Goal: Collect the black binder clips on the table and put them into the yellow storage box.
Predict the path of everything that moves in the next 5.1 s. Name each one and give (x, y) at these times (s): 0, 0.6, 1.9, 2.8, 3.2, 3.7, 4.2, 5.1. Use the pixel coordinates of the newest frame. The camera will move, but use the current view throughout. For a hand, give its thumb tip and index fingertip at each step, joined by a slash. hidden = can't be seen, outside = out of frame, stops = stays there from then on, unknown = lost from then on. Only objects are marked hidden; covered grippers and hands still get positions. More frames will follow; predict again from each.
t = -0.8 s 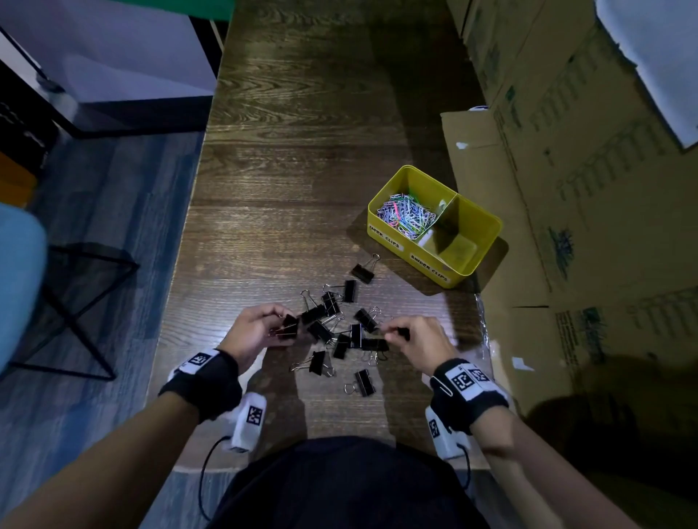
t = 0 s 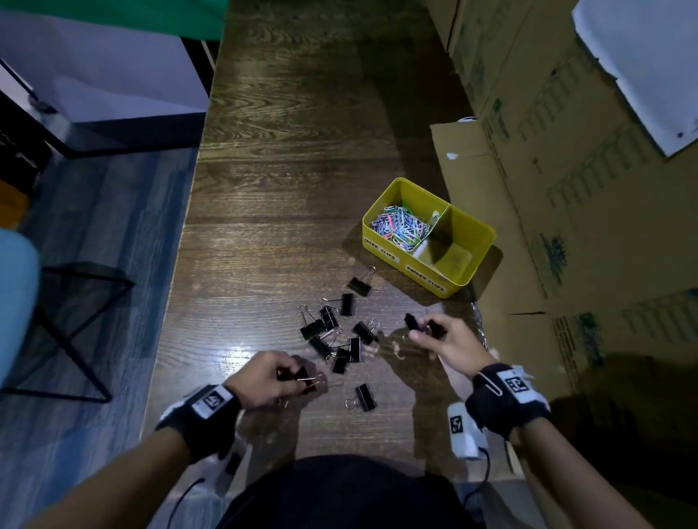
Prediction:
black binder clip: (285, 374) (454, 233) hidden hidden hidden hidden hidden hidden
black binder clip: (435, 329) (507, 239) hidden hidden hidden hidden hidden hidden
black binder clip: (412, 324) (482, 227) hidden hidden hidden hidden hidden hidden
black binder clip: (359, 287) (359, 287) (359, 287) (357, 289) (369, 288) (474, 251) (490, 217) hidden
black binder clip: (328, 317) hidden (329, 310) (312, 327) (319, 324) (355, 254) hidden hidden
black binder clip: (347, 304) (347, 304) (347, 304) (347, 304) (347, 304) (347, 304) (341, 303) (332, 301)
left hand: (304, 385)/(297, 386) (459, 251)/(464, 238) (338, 323)/(333, 314) (320, 340)/(315, 318) (320, 338)/(320, 321) (372, 249)/(388, 233) (451, 268)/(453, 244) (320, 323)/(352, 300)
right hand: (409, 334)/(413, 331) (473, 241)/(489, 226) (372, 320)/(369, 315) (360, 299)/(358, 279) (364, 294)/(364, 276) (471, 254)/(468, 241) (475, 217)/(481, 203) (355, 371)/(350, 338)

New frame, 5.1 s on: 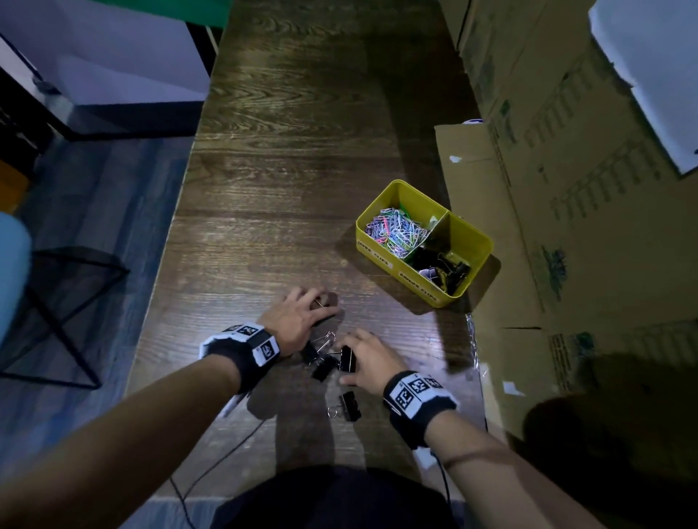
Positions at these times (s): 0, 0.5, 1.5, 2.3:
black binder clip: (320, 304) (288, 301) hidden hidden
black binder clip: (347, 359) (386, 329) (371, 327) hidden
black binder clip: (310, 353) (310, 353) (299, 337) hidden
black binder clip: (324, 369) (324, 369) (354, 329) (487, 261)
left hand: (306, 326)/(341, 304) (298, 304)/(301, 297) (306, 326)/(313, 329) (476, 246)/(469, 246)
right hand: (339, 379)/(336, 343) (370, 345)/(363, 324) (356, 326)/(356, 329) (492, 250)/(499, 236)

